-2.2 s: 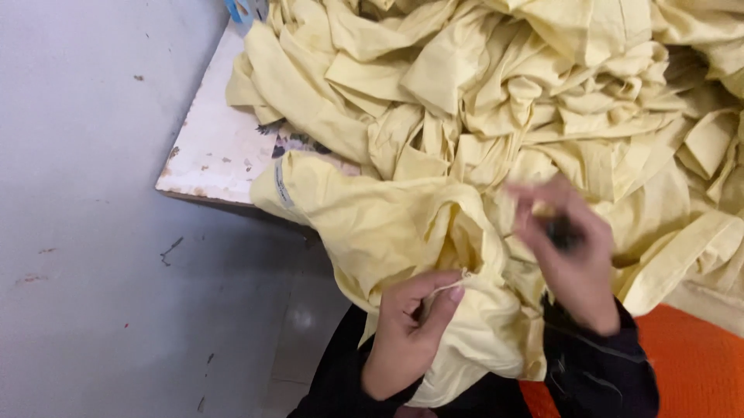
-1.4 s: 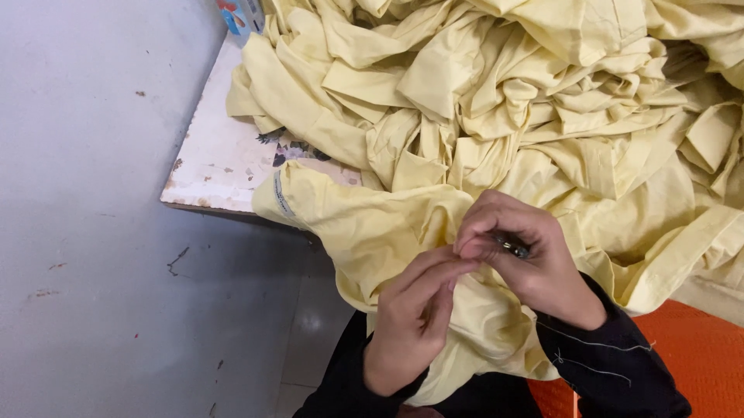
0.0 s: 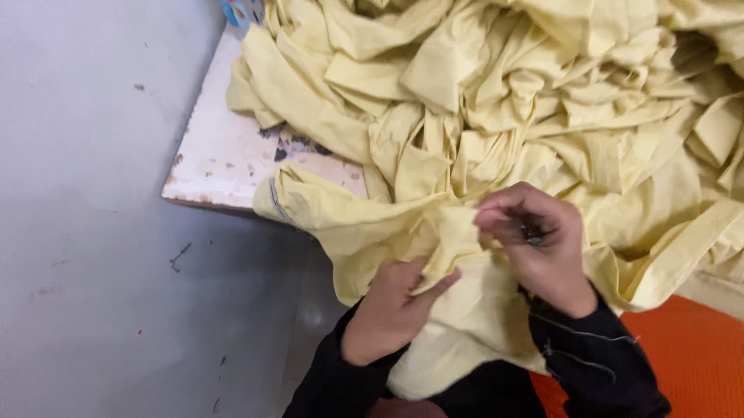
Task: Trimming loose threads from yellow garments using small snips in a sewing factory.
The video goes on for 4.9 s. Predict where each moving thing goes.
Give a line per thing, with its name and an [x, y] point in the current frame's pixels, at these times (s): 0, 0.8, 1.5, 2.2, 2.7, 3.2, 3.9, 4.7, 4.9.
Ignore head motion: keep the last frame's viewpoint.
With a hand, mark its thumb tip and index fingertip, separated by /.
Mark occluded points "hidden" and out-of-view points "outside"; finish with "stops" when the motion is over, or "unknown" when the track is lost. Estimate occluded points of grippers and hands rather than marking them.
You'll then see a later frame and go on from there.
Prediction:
pale yellow shirt: [436, 267] [482, 196] [445, 217] [497, 233] [561, 252] [589, 129] [472, 188] [471, 254] [479, 276]
small black thread snips: [531, 230] outside [573, 227] outside outside outside [500, 188] [557, 322] [562, 307]
left hand: [451, 274]/[442, 237] [308, 87]/[344, 42] [359, 112]/[327, 84] [319, 160]/[309, 155] outside [299, 168]/[310, 148] [355, 300]/[364, 253] [360, 194]/[353, 154] [346, 187]/[349, 166]
right hand: [484, 217]/[480, 213] [725, 198]/[722, 198] [546, 212]/[546, 202] outside unknown

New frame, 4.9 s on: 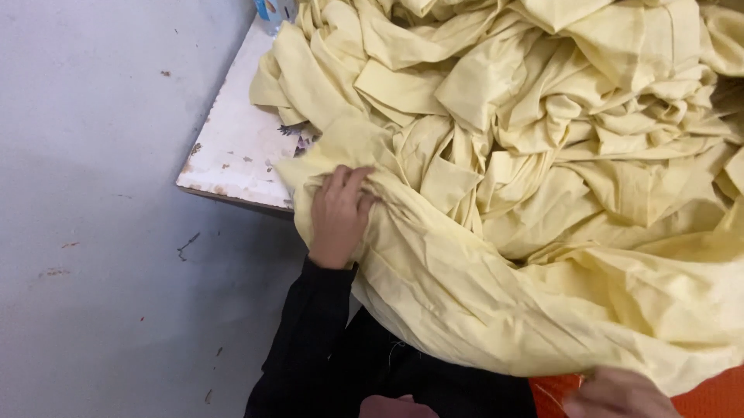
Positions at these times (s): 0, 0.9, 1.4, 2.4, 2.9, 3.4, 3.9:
pale yellow shirt: [500, 296] [465, 258] [482, 282] [462, 256] [474, 259] [492, 250] [491, 253]
small black thread snips: [579, 334] [632, 244] [605, 181] [599, 265] [599, 268] [517, 328] [523, 317]
left hand: [368, 192]/[373, 172] [371, 220]/[364, 229] [437, 194]/[450, 180] [538, 308]/[510, 248] [486, 265]/[495, 275] [492, 290]/[494, 308] [493, 299]/[500, 314]
right hand: outside/[563, 409] [581, 214]/[581, 223] [556, 148]/[611, 74] [561, 247]/[564, 265] [560, 261]/[549, 268] [529, 312]/[491, 309] [530, 302]/[513, 300]

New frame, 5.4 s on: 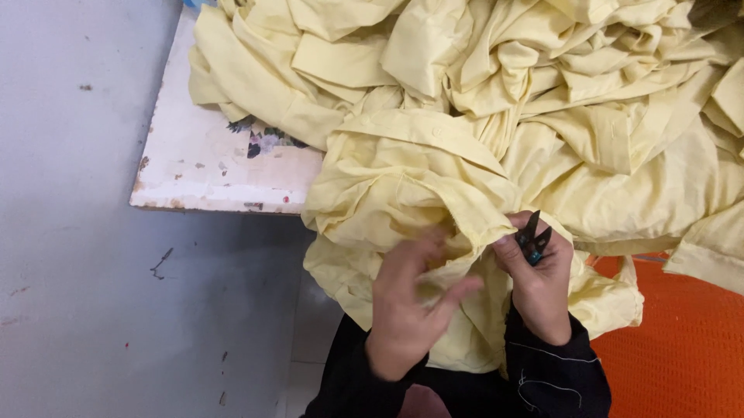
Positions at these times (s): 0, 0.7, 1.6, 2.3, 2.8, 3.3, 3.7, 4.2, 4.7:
small black thread snips: [532, 242] [465, 334] [454, 287] [532, 285] [527, 291] [529, 287] [524, 324] [542, 353] [527, 300]
left hand: [478, 286]/[451, 249] [426, 259]/[420, 262] [425, 274]/[424, 279] [397, 239]/[397, 239] [392, 246]/[396, 243] [456, 296]/[465, 299] [457, 246]/[461, 295] [461, 265]/[466, 273] [462, 269]/[461, 256]
right hand: [498, 233]/[500, 230] [482, 330]/[440, 319] [466, 297]/[451, 290] [503, 258]/[507, 253] [501, 259]/[504, 254] [497, 256]/[508, 254] [485, 273]/[488, 272] [490, 302]/[484, 311] [503, 294]/[523, 281]

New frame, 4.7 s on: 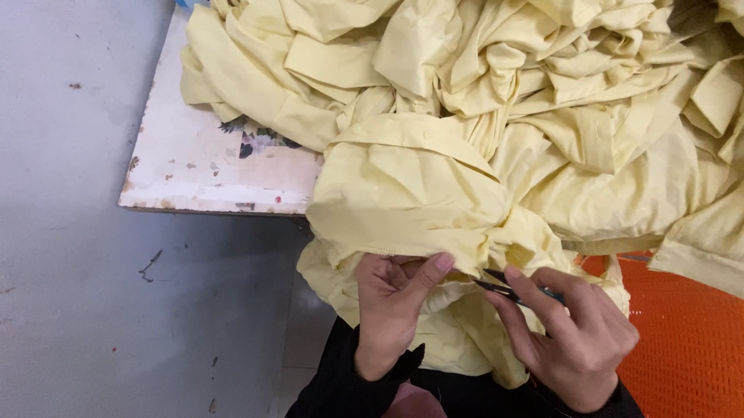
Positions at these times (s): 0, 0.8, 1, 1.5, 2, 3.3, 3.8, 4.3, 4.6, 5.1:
pale yellow shirt: [436, 238] [444, 240] [430, 240] [444, 243] [435, 251] [468, 219] [513, 189] [511, 197] [532, 186] [504, 234]
small black thread snips: [514, 290] [516, 297] [546, 304] [585, 217] [546, 289] [639, 132] [672, 159] [706, 186] [727, 203] outside
left hand: [451, 260]/[450, 248] [430, 262]/[415, 310] [427, 255]/[402, 302] [368, 219]/[372, 209] [356, 169]/[359, 202] [437, 248]/[385, 127] [366, 227]/[374, 218] [443, 106]/[451, 138] [363, 82]/[391, 73] [294, 105]/[368, 115]
right hand: [491, 285]/[510, 271] [475, 264]/[464, 271] [476, 331]/[515, 292] [565, 190]/[567, 179] [499, 281]/[507, 262] [596, 108]/[603, 107] unknown

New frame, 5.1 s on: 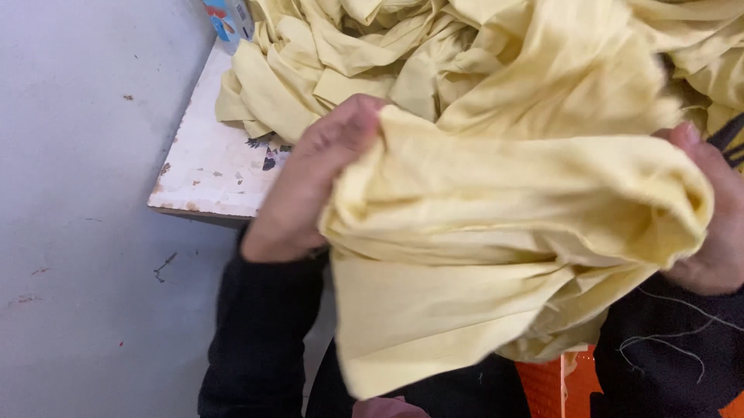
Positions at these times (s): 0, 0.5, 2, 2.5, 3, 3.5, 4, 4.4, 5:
pale yellow shirt: [506, 226] [454, 227] [416, 256] [388, 269] [417, 275] [428, 296] [439, 305] [418, 310] [427, 309]
small black thread snips: [728, 142] [626, 143] [557, 279] [553, 278] [568, 316] [645, 302] [649, 294] [470, 304] [508, 317]
left hand: [361, 105]/[404, 123] [303, 133]/[307, 155] [327, 234]/[329, 217] [227, 226]/[231, 227] [251, 231]/[254, 230] [262, 235]/[269, 239] [290, 241]/[298, 241] [292, 251]/[301, 251] [379, 331]/[384, 331]
right hand: [678, 134]/[638, 166] [578, 146]/[557, 156] [523, 263]/[519, 244] [515, 272]/[528, 263] [528, 308]/[537, 301] [607, 293]/[607, 292] [622, 268]/[623, 271] [454, 306]/[463, 284] [485, 307]/[488, 285]

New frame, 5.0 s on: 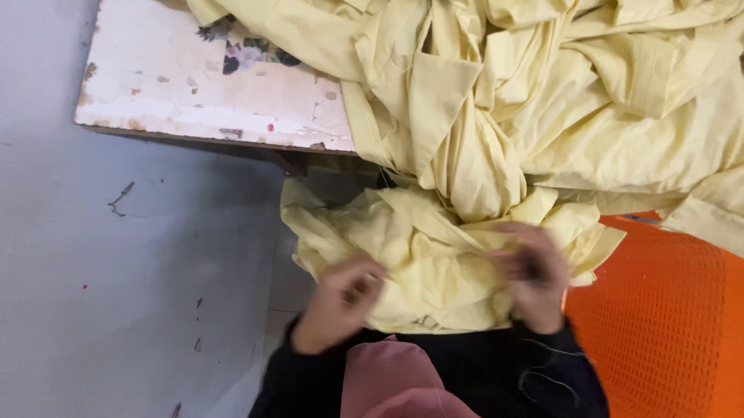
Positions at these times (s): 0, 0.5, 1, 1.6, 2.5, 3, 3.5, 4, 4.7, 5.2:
pale yellow shirt: [436, 255] [439, 264] [449, 260] [431, 272] [435, 277] [439, 273] [446, 272] [449, 273] [448, 264] [446, 264]
small black thread snips: [529, 266] [486, 283] [637, 249] [462, 260] [477, 256] [529, 251] [477, 258] [470, 246] [560, 221] [533, 322]
left hand: [380, 281]/[387, 280] [426, 274]/[435, 244] [374, 247]/[362, 240] [408, 288]/[408, 257] [389, 230]/[386, 242] [386, 223]/[385, 233] [423, 241]/[422, 233] [429, 249]/[433, 240] [431, 250]/[423, 242] [446, 267]/[442, 263]
right hand: [501, 253]/[510, 230] [453, 282]/[465, 284] [619, 242]/[624, 226] [427, 272]/[417, 266] [437, 261]/[431, 259] [485, 248]/[477, 258] [464, 266]/[481, 233] [462, 247]/[477, 238] [530, 205]/[534, 238] [487, 270]/[495, 263]

